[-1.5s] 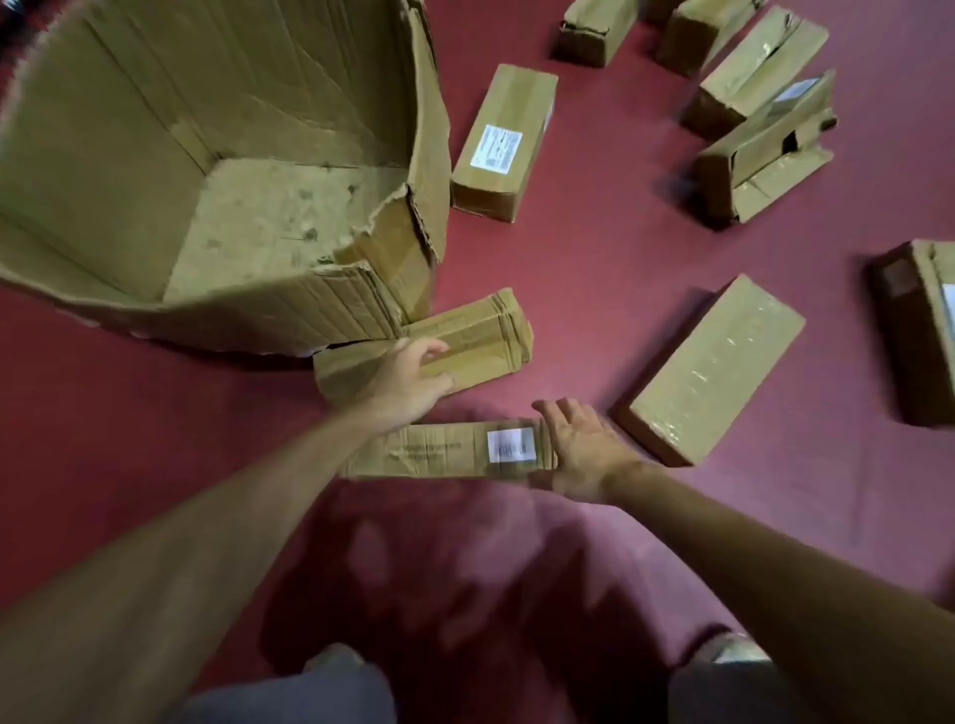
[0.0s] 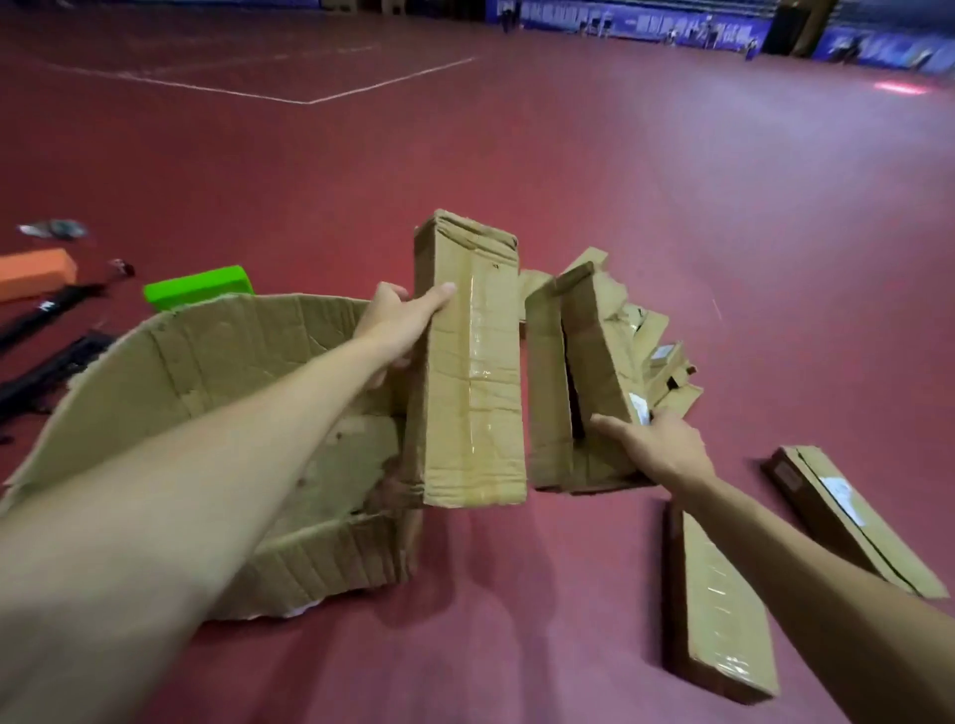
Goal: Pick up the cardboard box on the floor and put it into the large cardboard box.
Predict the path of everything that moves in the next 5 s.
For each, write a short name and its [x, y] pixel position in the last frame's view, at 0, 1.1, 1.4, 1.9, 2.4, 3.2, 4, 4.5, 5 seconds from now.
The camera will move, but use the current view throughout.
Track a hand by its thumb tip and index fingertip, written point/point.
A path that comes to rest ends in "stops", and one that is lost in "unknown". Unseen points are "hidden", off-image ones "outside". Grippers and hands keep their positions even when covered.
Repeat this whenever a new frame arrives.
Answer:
creased box with brown tape: [467, 358] [242, 448] stops
worn box with small barcode label: [585, 381] [334, 446] stops
plain box sealed with clear tape: [719, 605] [719, 605] [719, 605] [719, 605] [628, 483] [552, 439] [578, 419] [591, 342] [381, 196]
sealed box with large shipping label: [466, 392] [466, 392] [466, 392] [466, 392] [466, 392] [476, 408] [519, 412] [527, 303] [260, 171]
left hand: [453, 280]/[417, 295] [413, 351]/[415, 355] [591, 423]/[588, 422] [708, 456]/[699, 455] [584, 399]/[585, 397] [484, 434]/[441, 412] [509, 414]/[501, 418] [519, 323]/[506, 323] [247, 221]/[213, 228]
right hand: [589, 417]/[625, 424] [503, 405]/[510, 393] [652, 455]/[659, 444] [745, 562]/[761, 582] [636, 452]/[647, 459] [559, 432]/[567, 452] [589, 426]/[581, 431] [588, 339]/[625, 359] [394, 240]/[410, 259]

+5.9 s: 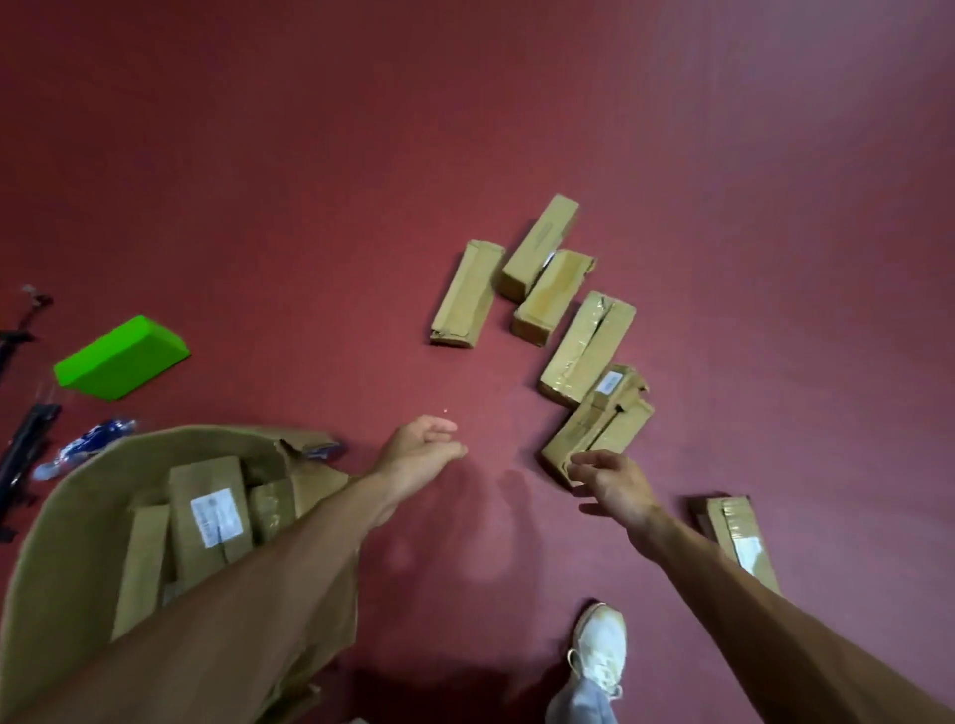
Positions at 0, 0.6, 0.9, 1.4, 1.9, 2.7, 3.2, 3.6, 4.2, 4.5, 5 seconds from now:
torn box with open flap: [597, 427] [597, 427] [597, 427] [644, 443] [632, 444] [606, 431] [586, 425] [497, 424] [185, 563] [105, 599] [131, 580]
split-seam box with two labels: [739, 543] [739, 543] [739, 543] [739, 543] [695, 510] [671, 501] [682, 491] [647, 474] [425, 551] [298, 574] [256, 566]
left hand: [464, 452]/[458, 432] [615, 432]/[606, 415] [602, 446]/[576, 411] [672, 454]/[641, 418] [638, 458]/[641, 451] [632, 442]/[617, 397] [611, 429]/[590, 396] [493, 428]/[474, 389] [108, 620]/[82, 576] outside outside
right hand: [569, 471]/[566, 464] [692, 484]/[697, 478] [678, 519]/[707, 507] [703, 560]/[763, 533] [696, 481]/[721, 493] [656, 494]/[710, 494] [684, 482]/[723, 482] [663, 475]/[692, 469] [330, 640]/[391, 576] [143, 658]/[192, 620] [119, 644]/[191, 586]

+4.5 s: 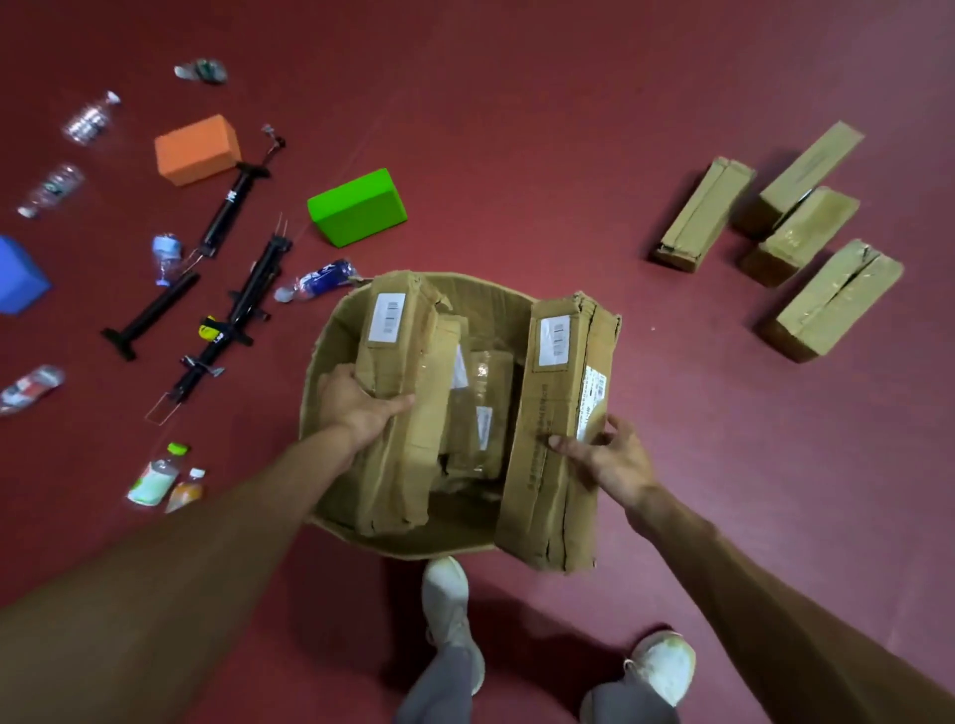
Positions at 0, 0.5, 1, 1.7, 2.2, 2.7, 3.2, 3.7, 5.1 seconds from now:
split-seam box with two labels: [558, 431] [495, 419] [495, 419] hidden hidden hidden hidden hidden hidden
flattened-looking box with printed text: [703, 213] [703, 213] [703, 213] [703, 213] [703, 213] [703, 213] [712, 229] [722, 231] [538, 254]
box with split taped seam: [833, 300] [833, 300] [833, 300] [833, 300] [833, 300] [815, 309] [803, 315] [810, 314] [669, 338]
left hand: [418, 395]/[375, 374] [380, 382]/[361, 361] [764, 353]/[736, 336] [835, 186]/[816, 182] [747, 238]/[731, 218] [730, 242]/[716, 203] [724, 251]/[691, 215] [726, 256]/[693, 226] [564, 332]/[451, 277]
right hand: [550, 441]/[578, 424] [508, 427]/[545, 401] [875, 408]/[861, 389] outside [848, 298]/[872, 307] [832, 305]/[833, 313] [825, 307]/[823, 316] [853, 299]/[852, 305] [795, 290]/[815, 296]

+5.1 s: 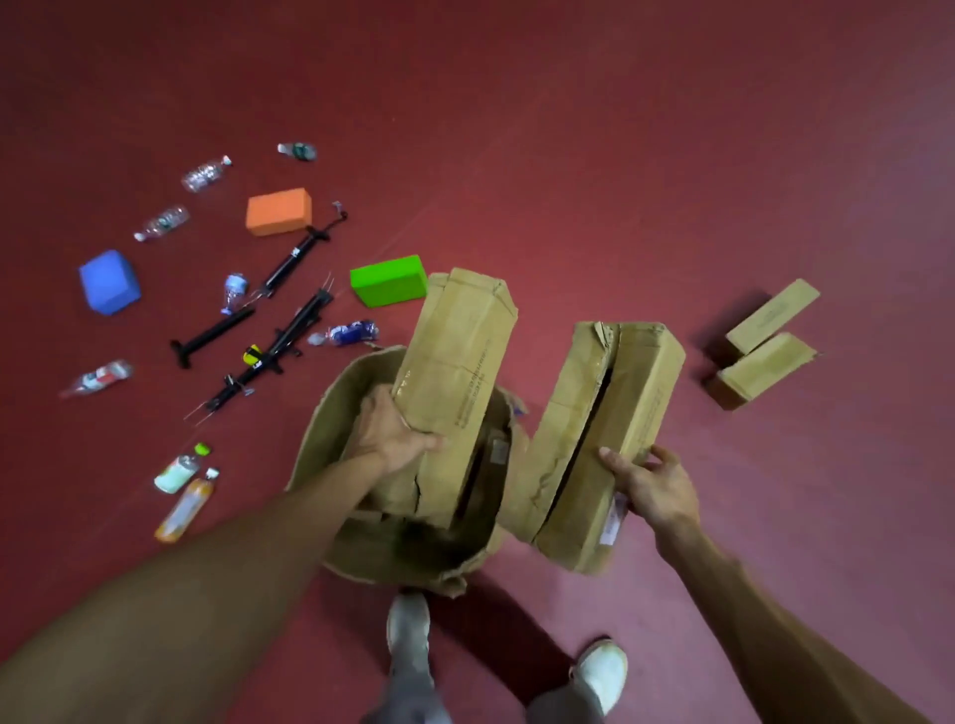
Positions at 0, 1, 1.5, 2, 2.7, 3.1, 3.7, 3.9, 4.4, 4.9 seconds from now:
flattened-looking box with printed text: [445, 393] [344, 448] hidden hidden hidden hidden hidden hidden hidden hidden
box with split taped seam: [592, 443] [441, 491] stops
neat narrow box with printed text: [764, 319] [764, 319] [764, 319] [764, 319] [764, 319] [764, 319] [762, 317] [787, 280] [878, 164] [791, 250]
brown-taped box with torn corner: [761, 370] [761, 370] [761, 370] [761, 370] [761, 370] [760, 371] [783, 359] [834, 334] outside outside
left hand: [451, 444]/[397, 391] [411, 438]/[402, 402] [793, 351]/[762, 324] [896, 195]/[871, 185] [762, 339]/[745, 313] [760, 352]/[742, 322] [764, 333]/[745, 313] [785, 302]/[762, 276] [870, 205]/[822, 159] [823, 338]/[701, 265]
right hand: [598, 446]/[634, 448] [515, 477]/[520, 471] outside/[934, 422] outside [806, 378]/[812, 380] [750, 370]/[760, 379] [776, 363]/[778, 366] [822, 352]/[823, 346] outside outside

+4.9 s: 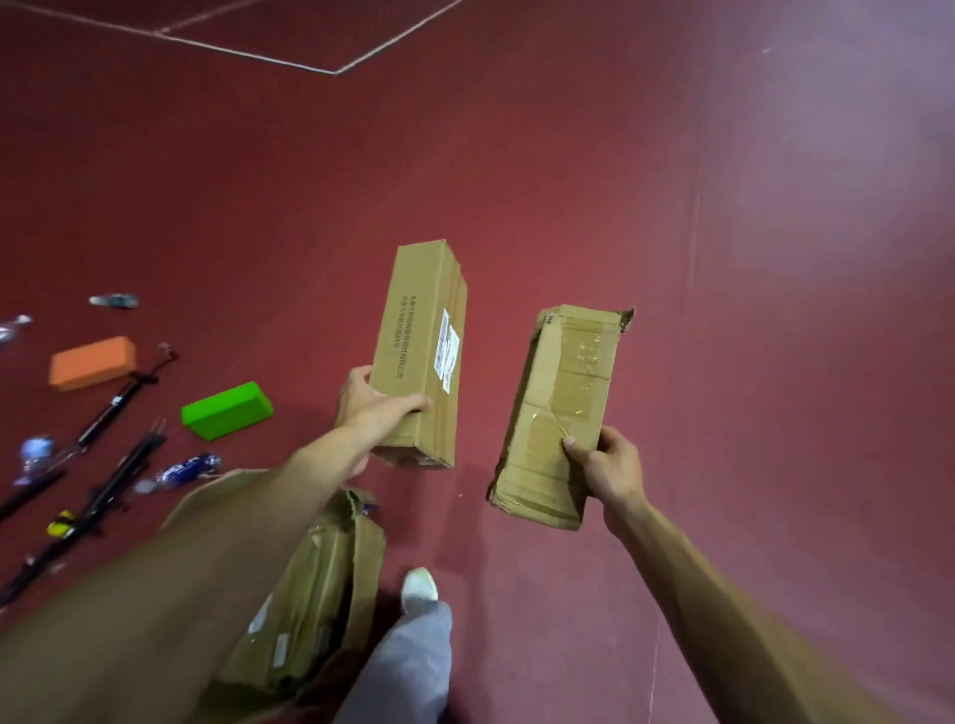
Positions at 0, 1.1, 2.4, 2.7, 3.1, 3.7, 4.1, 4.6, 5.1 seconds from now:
neat narrow box with printed text: [419, 352] [233, 555] stops
brown-taped box with torn corner: [560, 415] [273, 570] stops
left hand: [432, 397]/[379, 367] [37, 630]/[60, 596] outside outside outside outside outside outside outside
right hand: [564, 442]/[569, 431] [199, 699]/[259, 660] outside outside outside outside outside outside outside

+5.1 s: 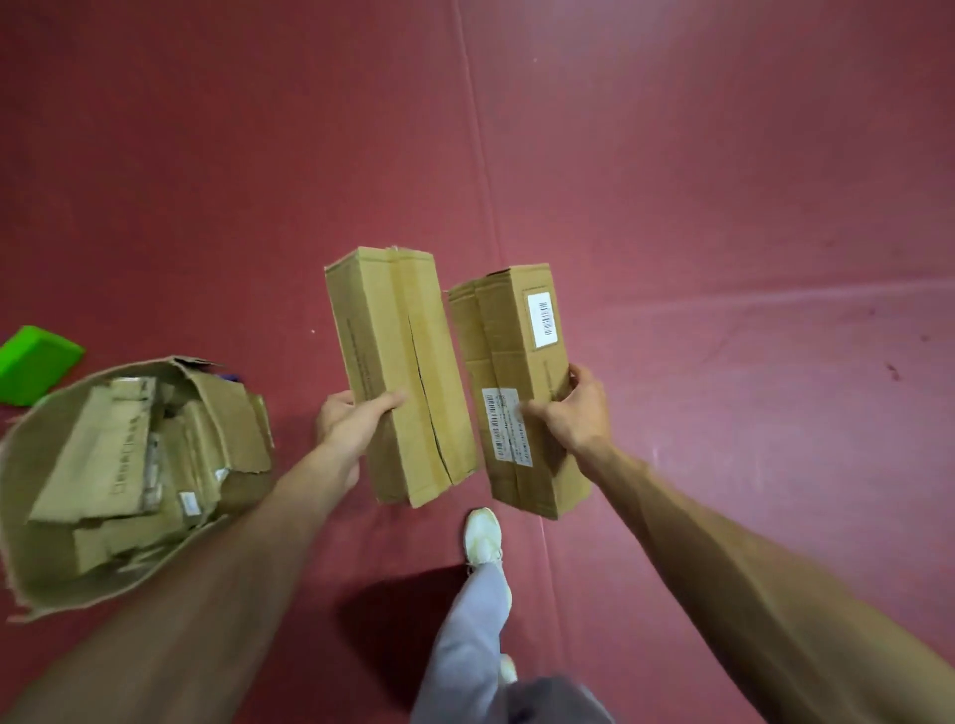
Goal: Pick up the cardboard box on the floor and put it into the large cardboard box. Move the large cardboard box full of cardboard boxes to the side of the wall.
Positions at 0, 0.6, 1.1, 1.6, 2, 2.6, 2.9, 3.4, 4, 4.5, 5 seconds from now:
box with shiny taped center seam: [400, 376] outside outside outside outside [37, 482] [53, 493] stops
taped box with two white labels: [519, 390] [286, 542] outside outside [93, 442] [160, 435] [165, 430] stops
left hand: [407, 393]/[384, 396] outside outside outside outside [23, 490]/[29, 480] [39, 518]/[41, 504] outside outside/[4, 547] outside outside
right hand: [520, 407]/[546, 379] [246, 587]/[344, 490] outside outside/[7, 468] [75, 443]/[119, 424] [155, 446]/[182, 416] [164, 438]/[185, 408] [200, 424]/[219, 416] [212, 417]/[227, 417] [43, 387]/[78, 388] outside

